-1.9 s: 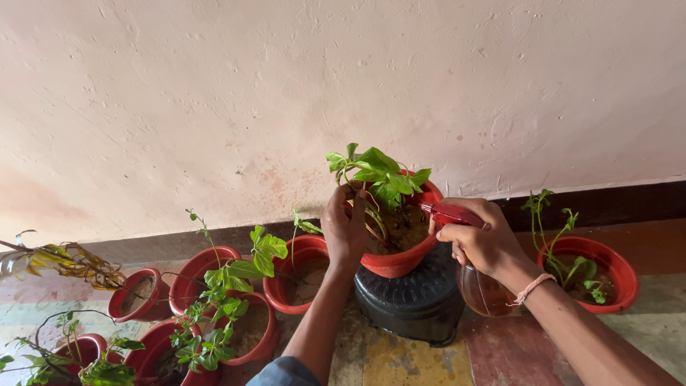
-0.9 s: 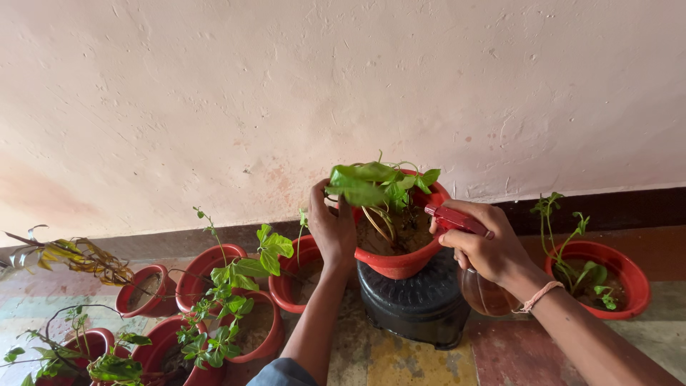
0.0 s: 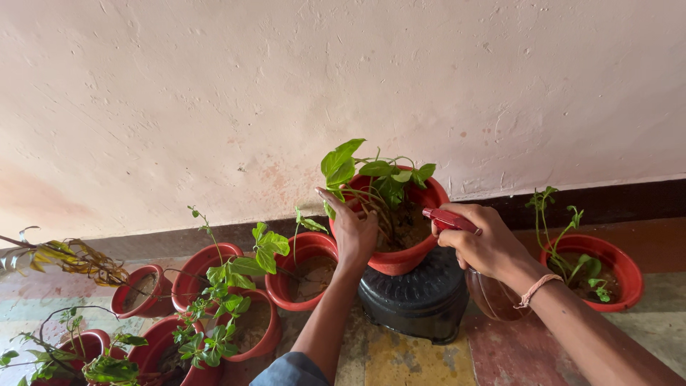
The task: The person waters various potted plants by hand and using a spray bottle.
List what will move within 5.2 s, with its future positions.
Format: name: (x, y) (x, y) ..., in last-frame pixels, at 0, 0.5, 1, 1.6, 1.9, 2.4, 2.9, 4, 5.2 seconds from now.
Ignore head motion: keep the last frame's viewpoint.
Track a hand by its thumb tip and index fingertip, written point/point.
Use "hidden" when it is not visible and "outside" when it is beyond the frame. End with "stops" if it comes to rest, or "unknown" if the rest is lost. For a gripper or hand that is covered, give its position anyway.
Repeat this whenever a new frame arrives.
left hand: (371, 214)/(315, 190) (375, 218)/(319, 189) (377, 210)/(327, 193) (371, 214)/(343, 194) (387, 215)/(372, 202) (385, 216)/(377, 193) (399, 215)/(378, 198) (376, 200)/(371, 198) (391, 207)/(378, 185)
right hand: (438, 236)/(435, 235) (438, 237)/(436, 239) (443, 241)/(437, 239) (441, 242)/(441, 245) (442, 243)/(438, 243) (442, 243)/(440, 243) (442, 239)/(439, 238) (446, 237)/(438, 233) (449, 231)/(453, 234)

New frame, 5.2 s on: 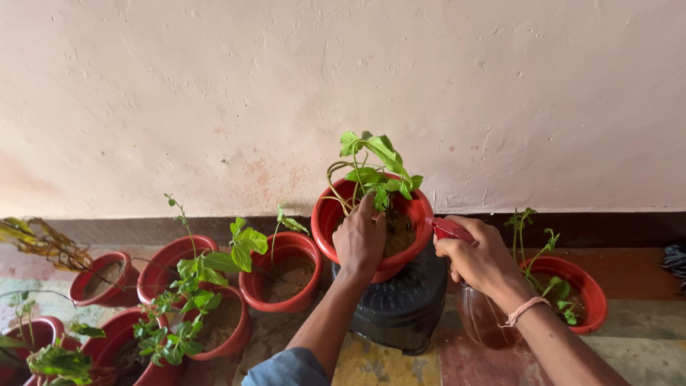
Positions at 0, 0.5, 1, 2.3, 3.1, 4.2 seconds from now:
spray bottle with red trigger head: (481, 299) (472, 293) (474, 289) (473, 288) (478, 285) (471, 305)
left hand: (383, 215)/(372, 193) (389, 217)/(380, 196) (381, 205)/(375, 197) (360, 200)/(361, 201) (427, 248)/(405, 256) (374, 229)/(380, 229)
right hand: (439, 245)/(442, 248) (435, 246)/(433, 247) (440, 239)/(436, 242) (442, 244)/(435, 245) (446, 244)/(438, 239) (454, 250)/(446, 239)

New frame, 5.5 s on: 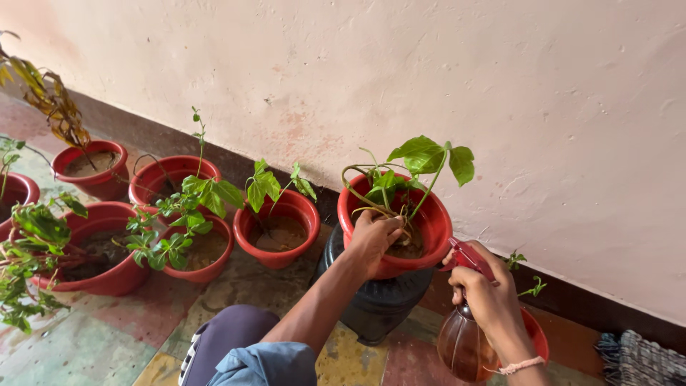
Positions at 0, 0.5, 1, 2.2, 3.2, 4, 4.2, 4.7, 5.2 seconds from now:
spray bottle with red trigger head: (466, 325) (473, 334) (464, 332) (459, 330) (470, 340) (464, 339) (460, 338) (465, 323) (478, 324)
left hand: (398, 219)/(385, 211) (399, 217)/(390, 201) (385, 201)/(385, 194) (374, 187)/(378, 182) (374, 202)/(381, 192) (382, 222)/(378, 206) (384, 221)/(380, 210) (381, 221)/(380, 217) (392, 230)/(390, 214)
right hand: (457, 276)/(447, 265) (459, 279)/(451, 273) (451, 282)/(442, 274) (453, 283)/(447, 272) (454, 285)/(446, 283) (446, 282)/(436, 275) (439, 281)/(430, 273) (444, 272)/(429, 260) (455, 274)/(442, 271)

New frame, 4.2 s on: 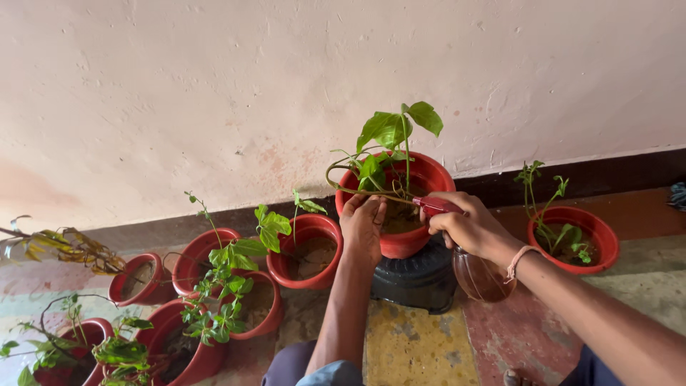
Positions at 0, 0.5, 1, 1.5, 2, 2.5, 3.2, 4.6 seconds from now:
spray bottle with red trigger head: (476, 262) (474, 247) (487, 241) (489, 243) (486, 239) (492, 239) (493, 239) (472, 232)
left hand: (374, 198)/(368, 190) (372, 199)/(370, 196) (384, 202)/(376, 189) (373, 198)/(375, 195) (382, 196)/(377, 191) (385, 201)/(378, 190) (371, 194)/(361, 188) (340, 180)/(339, 175)
right hand: (434, 225)/(426, 222) (434, 214)/(419, 212) (446, 211)/(436, 213) (445, 213)/(430, 213) (447, 208)/(434, 207) (451, 206)/(433, 202) (453, 208)/(442, 209) (436, 204)/(426, 207)

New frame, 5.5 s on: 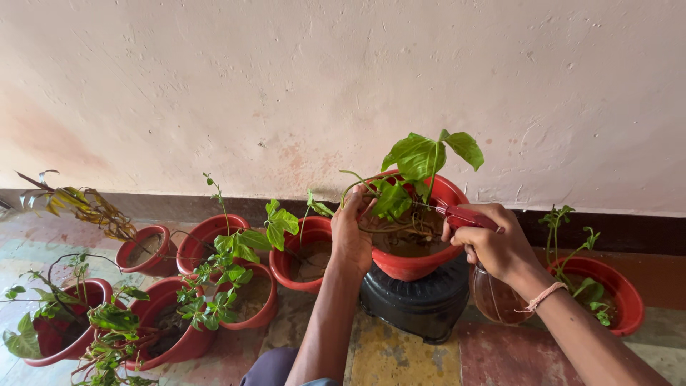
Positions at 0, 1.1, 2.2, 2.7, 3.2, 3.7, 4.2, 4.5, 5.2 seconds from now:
left hand: (356, 190)/(365, 185) (354, 194)/(368, 192) (346, 193)/(359, 190) (357, 193)/(351, 189) (422, 223)/(416, 190) (435, 214)/(421, 181) (396, 190)/(392, 183) (384, 195)/(377, 179) (386, 189)/(373, 181)
right hand: (457, 235)/(448, 239) (455, 239)/(446, 242) (461, 232)/(452, 233) (465, 227)/(458, 231) (463, 229)/(457, 231) (470, 224)/(465, 228) (463, 228)/(453, 234) (458, 236)/(448, 235) (470, 225)/(460, 225)

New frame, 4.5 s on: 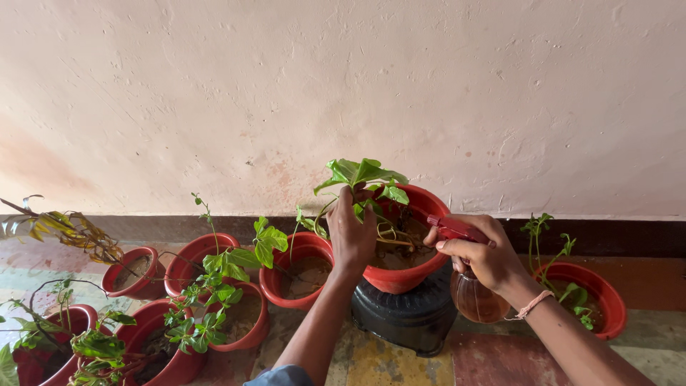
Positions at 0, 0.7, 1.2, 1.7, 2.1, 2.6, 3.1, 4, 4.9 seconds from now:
spray bottle with red trigger head: (476, 280) (485, 280) (495, 287) (487, 298) (492, 303) (492, 305) (467, 287) (526, 303) outside
red pot with broad-leaved vine plant: (393, 237) (393, 237) (393, 237) (383, 240) (379, 244) (398, 245) (390, 239) (448, 248) outside
left hand: (370, 207)/(363, 192) (372, 202)/(358, 194) (323, 212)/(318, 209) (354, 229)/(348, 233) (372, 245)/(359, 219) (361, 242)/(338, 209) (355, 217)/(336, 215) (397, 218)/(384, 218) (660, 331)/(643, 318)
right hand: (441, 245)/(432, 245) (453, 234)/(444, 234) (454, 228)/(458, 228) (438, 244)/(452, 228) (438, 246)/(449, 237) (444, 249)/(454, 241) (439, 239)/(446, 231) (503, 255)/(519, 243) outside

